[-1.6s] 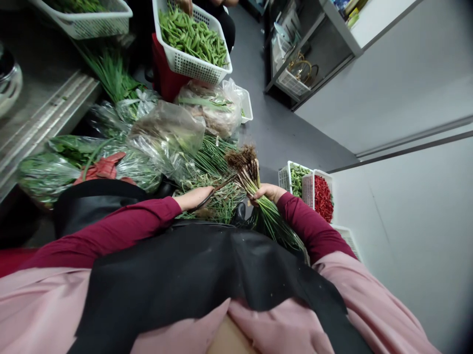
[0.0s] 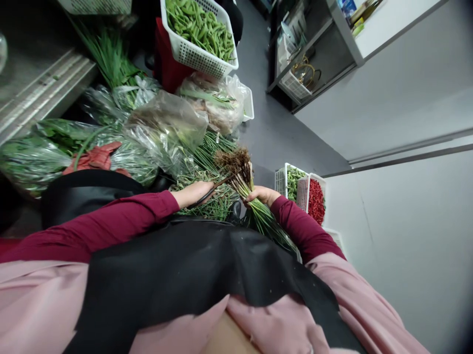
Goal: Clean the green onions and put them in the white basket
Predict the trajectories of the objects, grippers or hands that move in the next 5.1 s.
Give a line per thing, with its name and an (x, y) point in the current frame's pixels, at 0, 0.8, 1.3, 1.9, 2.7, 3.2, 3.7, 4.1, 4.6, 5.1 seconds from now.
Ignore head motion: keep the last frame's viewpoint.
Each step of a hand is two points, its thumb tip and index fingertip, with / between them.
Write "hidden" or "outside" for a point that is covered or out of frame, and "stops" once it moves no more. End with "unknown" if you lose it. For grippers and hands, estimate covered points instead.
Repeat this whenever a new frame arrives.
black-handled scissors: (213, 189) (214, 186) (210, 184) (208, 183) (202, 186) (168, 180) (123, 172) (74, 163) stops
large bunch of green onions: (253, 200) (256, 193) (260, 181) (262, 184) (275, 184) (305, 167) (268, 177) (234, 168) (212, 156) (204, 155)
left hand: (216, 192)/(210, 194) (209, 192)/(209, 194) (208, 190)/(209, 190) (213, 185)/(208, 192) (213, 193)/(202, 195) (86, 137)/(65, 132) unknown
right hand: (248, 201)/(245, 199) (248, 188)/(250, 186) (247, 176)/(248, 175) (248, 178)/(248, 178) (255, 177)/(255, 176) (303, 159)/(304, 160) (271, 168)/(270, 167) (237, 151)/(235, 148) (230, 155)/(229, 154) (226, 158)/(228, 157)

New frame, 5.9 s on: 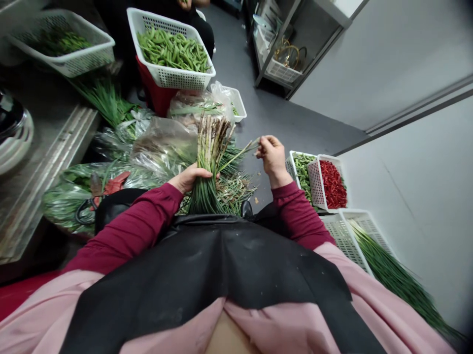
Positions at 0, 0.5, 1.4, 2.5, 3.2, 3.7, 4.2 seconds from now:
large bunch of green onions: (208, 169) (205, 167) (206, 166) (202, 168) (198, 165) (203, 166) (206, 166)
small bunch of peeled green onions: hidden hidden (238, 169) (272, 157) (261, 163) (240, 166) (261, 154)
left hand: (211, 175)/(219, 170) (207, 174)/(219, 167) (208, 172)/(220, 167) (205, 175)/(216, 167) (202, 171)/(212, 165) (205, 172)/(216, 166) (211, 170)/(219, 167)
right hand: (260, 135)/(260, 143) (229, 177)/(233, 173) (224, 162)/(225, 163) (267, 143)/(265, 142) (250, 155)/(249, 154) (231, 153)/(224, 159) (245, 141)/(241, 145)

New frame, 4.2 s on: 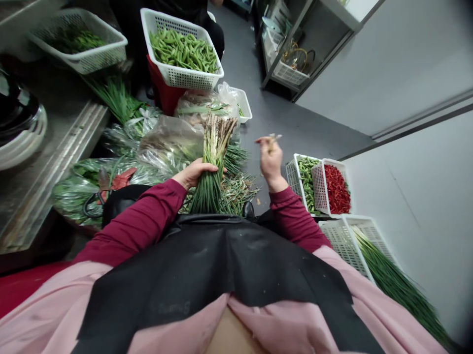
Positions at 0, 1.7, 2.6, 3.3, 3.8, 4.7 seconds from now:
large bunch of green onions: (212, 165) (208, 162) (206, 160) (201, 160) (211, 167) (201, 165)
small bunch of peeled green onions: (268, 155) hidden (253, 159) (262, 159) (241, 166) (292, 155)
left hand: (217, 170)/(225, 167) (214, 167)/(219, 162) (212, 165)/(219, 159) (207, 167)/(215, 160) (216, 175)/(223, 166) (205, 173)/(211, 165)

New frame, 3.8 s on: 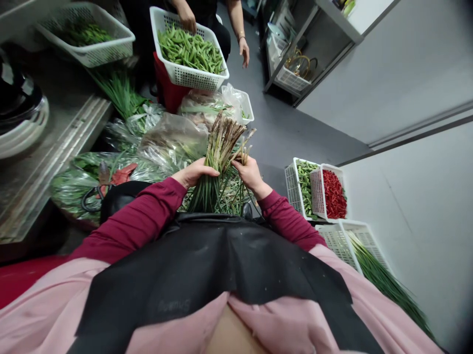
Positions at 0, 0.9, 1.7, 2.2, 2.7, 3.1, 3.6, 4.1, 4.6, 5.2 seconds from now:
large bunch of green onions: (214, 166) (204, 163) (208, 162) (213, 163) (213, 162) (201, 153) (215, 168) (212, 166) (211, 167) (215, 172)
small bunch of peeled green onions: (243, 166) (293, 158) (264, 163) (240, 168) (242, 168) (271, 161) (245, 166) (259, 169) (252, 171) (275, 162)
left hand: (219, 174)/(226, 166) (208, 172)/(213, 164) (213, 167)/(223, 161) (218, 170)/(227, 163) (217, 168)/(224, 162) (209, 161)/(213, 155) (221, 176)/(228, 167) (219, 176)/(225, 167) (218, 174)/(224, 166) (219, 182)/(232, 172)
right hand: (231, 160)/(231, 159) (283, 147)/(283, 145) (275, 140)/(260, 145) (223, 158)/(227, 162) (230, 158)/(232, 160) (267, 149)/(269, 152) (236, 154)/(237, 158) (242, 163)/(240, 166) (237, 166)/(240, 168) (280, 140)/(280, 143)

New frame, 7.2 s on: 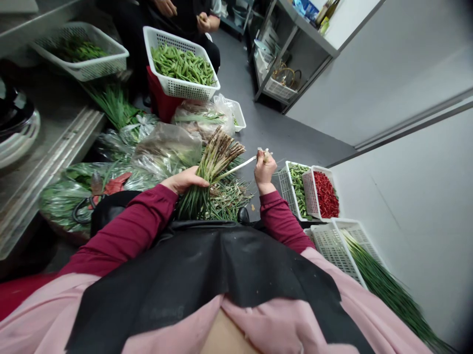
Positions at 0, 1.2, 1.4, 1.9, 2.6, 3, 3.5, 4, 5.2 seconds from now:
small bunch of peeled green onions: (263, 167) (267, 170) (266, 171) (266, 172) (263, 175) (257, 178) (244, 173) (268, 159) (230, 182)
left hand: (209, 187)/(218, 176) (206, 184)/(214, 172) (205, 184)/(213, 172) (205, 184)/(214, 172) (204, 185)/(214, 173) (202, 184)/(212, 172) (209, 184)/(217, 174) (209, 176)/(216, 171) (211, 181)/(220, 173)
right hand: (264, 150)/(259, 156) (260, 163)/(253, 163) (259, 161)/(252, 158) (260, 165)/(252, 162) (257, 171)/(250, 169) (251, 184)/(246, 172) (238, 160)/(231, 166) (256, 149)/(253, 151) (216, 178)/(220, 179)

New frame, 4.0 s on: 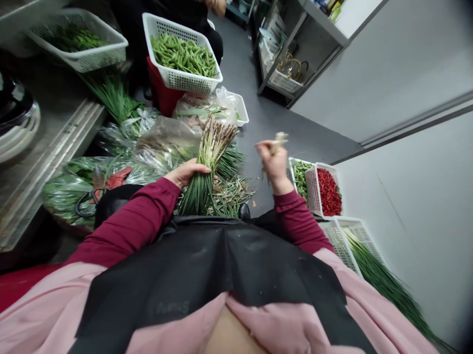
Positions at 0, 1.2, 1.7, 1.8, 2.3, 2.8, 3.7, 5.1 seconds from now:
small bunch of peeled green onions: (272, 155) (232, 179) (249, 176) (256, 174) (277, 171) (240, 170) stops
left hand: (210, 172)/(218, 168) (213, 177)/(222, 169) (210, 177)/(217, 168) (209, 177)/(216, 168) (203, 174)/(208, 166) (210, 177)/(217, 169) stops
right hand: (260, 145)/(256, 147) (218, 174)/(222, 176) (247, 158)/(253, 159) (257, 153)/(263, 156) (268, 163)/(274, 162) (230, 154)/(227, 159) (226, 166)/(230, 170) (231, 156)/(230, 159)

